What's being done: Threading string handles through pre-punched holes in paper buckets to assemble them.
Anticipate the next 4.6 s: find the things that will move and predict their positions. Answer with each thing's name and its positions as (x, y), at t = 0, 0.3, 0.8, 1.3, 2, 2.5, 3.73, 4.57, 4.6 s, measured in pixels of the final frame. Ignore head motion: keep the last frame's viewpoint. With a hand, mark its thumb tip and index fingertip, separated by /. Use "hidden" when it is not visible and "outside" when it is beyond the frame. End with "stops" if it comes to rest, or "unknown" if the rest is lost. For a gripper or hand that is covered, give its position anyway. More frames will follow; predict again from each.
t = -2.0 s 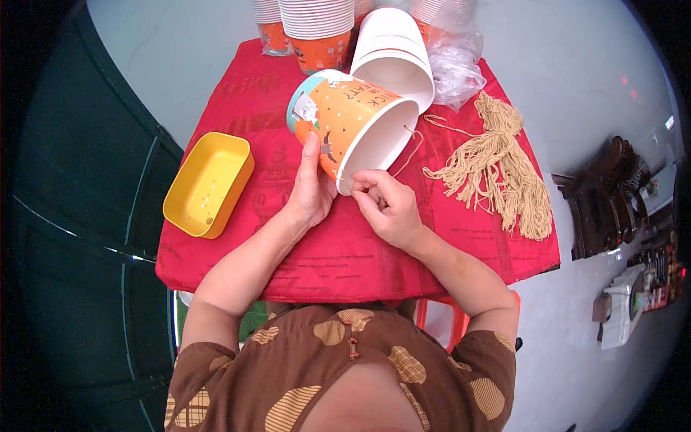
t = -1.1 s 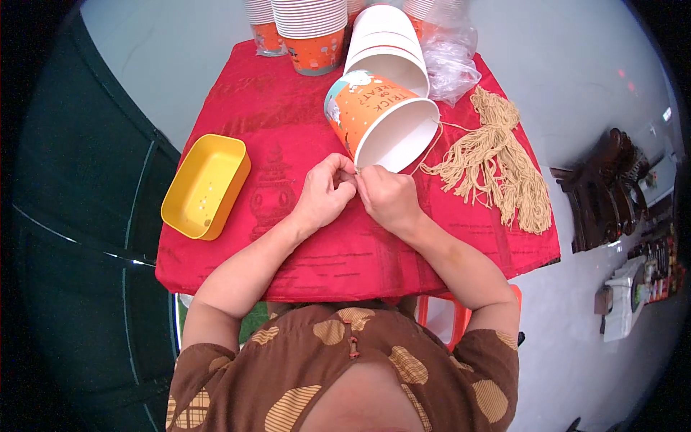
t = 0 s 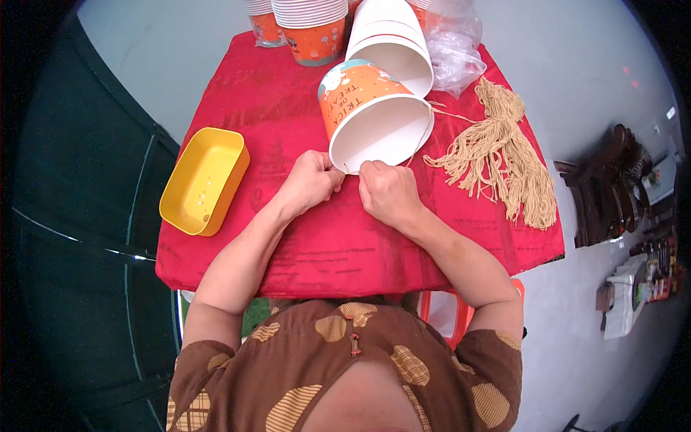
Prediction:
orange Halloween paper bucket: (375, 117) (376, 116) (383, 113) (386, 116) (382, 120) (364, 114) (263, 80) stops
tan string handle: (417, 151) (419, 146) (436, 135) (439, 138) (431, 141) (419, 141) hidden (233, 121) (233, 121)
left hand: (339, 177)/(342, 184) (341, 175)/(346, 181) (342, 196)/(334, 187) (219, 236)/(206, 226) (315, 126)/(321, 150) (323, 95)/(341, 111) (276, 80)/(216, 69) (349, 79)/(335, 79) (350, 78)/(335, 77)
right hand: (363, 178)/(370, 178) (367, 178)/(369, 172) (361, 175)/(367, 170) (359, 174)/(373, 176) (356, 178)/(367, 181) (345, 194)/(350, 173) (357, 189)/(355, 177) (426, 122)/(426, 118) (429, 120)/(430, 115)

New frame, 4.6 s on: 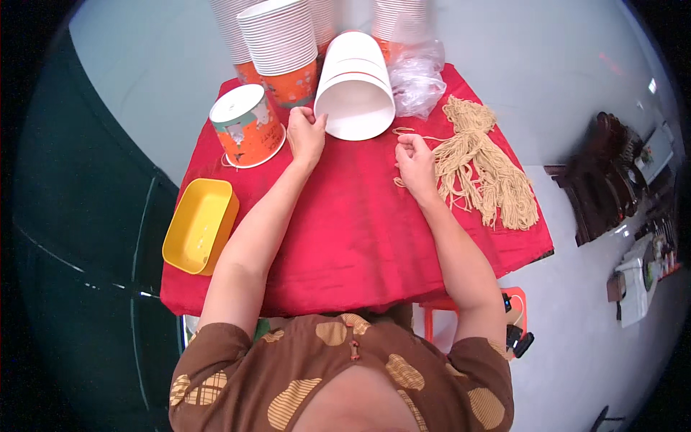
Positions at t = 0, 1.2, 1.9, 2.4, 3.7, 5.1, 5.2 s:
orange Halloween paper bucket: (355, 106) (361, 124) (338, 144) (337, 144) (329, 211) stops
left hand: (324, 116)/(311, 117) (335, 159)/(321, 121) (340, 209)/(341, 187) (367, 264)/(371, 236) (158, 281)/(164, 282) (283, 164)/(281, 158) (278, 176)/(278, 171)
right hand: (399, 145)/(400, 140) (398, 146)/(401, 142) (389, 148)/(378, 162) (391, 152)/(383, 157) (350, 311)/(329, 269) (423, 165)/(418, 159) (422, 167)/(418, 158)

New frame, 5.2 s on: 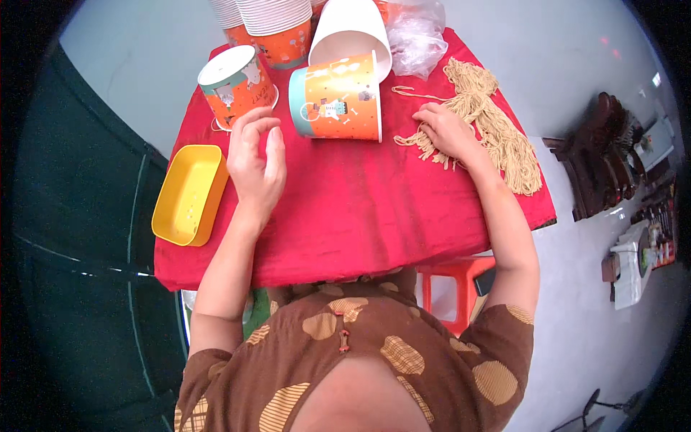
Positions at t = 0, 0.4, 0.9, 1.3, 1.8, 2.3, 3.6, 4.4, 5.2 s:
left hand: (275, 129)/(275, 123) (273, 230)/(278, 234) (257, 245)/(263, 251) (259, 238)/(265, 246) (260, 241)/(269, 246) (266, 240)/(268, 248) (264, 237)/(266, 249) (261, 238)/(267, 247) (257, 235)/(267, 241)
right hand: (423, 126)/(418, 117) (414, 155)/(409, 149) (375, 293)/(379, 284) (412, 308)/(407, 300) (407, 311)/(405, 307) (409, 273)/(408, 268) (406, 252)/(397, 242) (433, 268)/(424, 256) (403, 268)/(395, 256)

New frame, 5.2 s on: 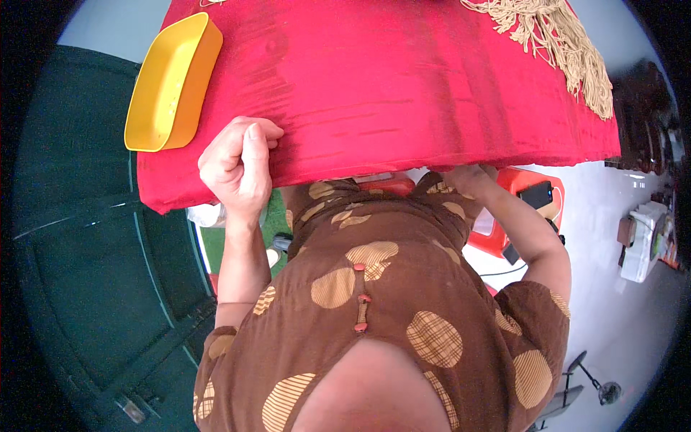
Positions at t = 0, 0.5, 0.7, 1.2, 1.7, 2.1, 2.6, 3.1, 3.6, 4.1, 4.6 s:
left hand: (257, 121)/(273, 130) (251, 127)/(268, 137) (251, 128)/(270, 137) (256, 125)/(270, 135) (251, 128)/(267, 136) (255, 132)/(269, 139) (254, 128)/(268, 137) (255, 127)/(271, 137) (241, 129)/(261, 140) (231, 128)/(250, 142) (234, 125)/(251, 140)
right hand: (441, 166)/(432, 151) (435, 161)/(438, 147) (439, 172)/(432, 154) (446, 182)/(443, 171) (435, 181)/(429, 163) (435, 174)/(431, 156) (425, 174)/(419, 156) (381, 189)/(385, 192) (456, 182)/(460, 176) (488, 176)/(497, 166) (486, 176)/(493, 165)

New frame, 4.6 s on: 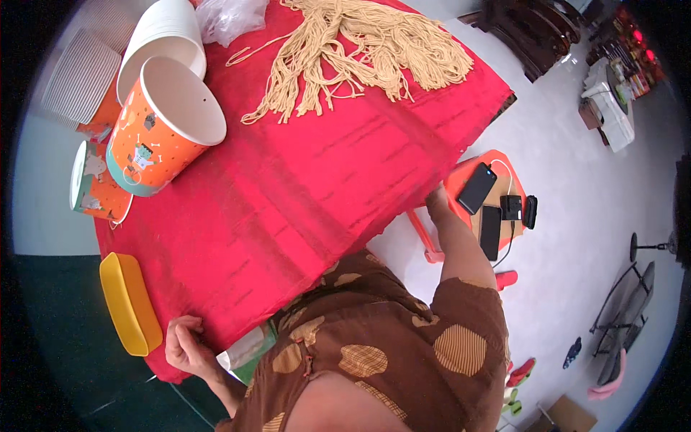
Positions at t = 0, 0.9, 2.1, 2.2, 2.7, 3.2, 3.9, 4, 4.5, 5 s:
orange Halloween paper bucket: (164, 125) (164, 125) (164, 125) (164, 125) (159, 139) (143, 140) (148, 161) stops
red plastic stool: (475, 203) (464, 212) (350, 317) stops
left hand: (176, 323)/(194, 325) (181, 328)/(197, 330) (120, 203)/(116, 197) (106, 178)/(102, 175) (109, 134)/(107, 133) (114, 152)/(97, 131) (146, 164)/(115, 118) (148, 162)/(116, 115) (151, 159)/(119, 111) unknown
right hand: (426, 193)/(427, 180) (415, 216)/(416, 207) (226, 129)/(242, 133) (214, 106)/(217, 114) (181, 139)/(190, 137) (182, 156)/(195, 148) (177, 111)/(175, 122) (200, 67)/(195, 76) (281, 78)/(278, 77) (278, 78)/(282, 76)

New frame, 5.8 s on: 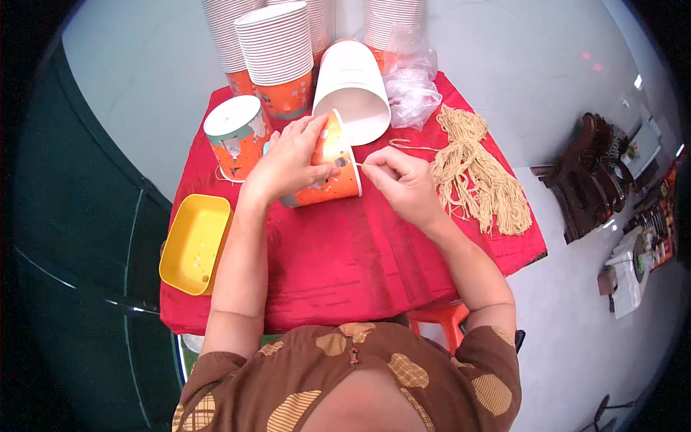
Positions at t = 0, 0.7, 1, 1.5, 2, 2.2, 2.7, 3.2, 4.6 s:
orange Halloween paper bucket: (316, 162) (323, 156) (324, 161) (334, 165) (335, 166) (335, 168) (331, 166) stops
tan string handle: (362, 165) (350, 140) (354, 158) (373, 202) (364, 206) (360, 205) (360, 205) (357, 201) (354, 196)
left hand: (334, 169)/(325, 115) (291, 129)/(290, 101) (313, 167)/(324, 154) (334, 196)/(346, 174) (355, 207)/(351, 200) (349, 200)/(345, 199) (322, 157)/(326, 164) (332, 161)/(332, 167) (336, 168)/(339, 169)
right hand: (368, 171)/(368, 170) (357, 139)/(362, 137) (364, 158)/(367, 157) (382, 210)/(385, 213) (368, 211)/(371, 216) (366, 211)/(370, 217) (364, 217)/(373, 222) (359, 211)/(370, 217) (354, 202)/(364, 211)

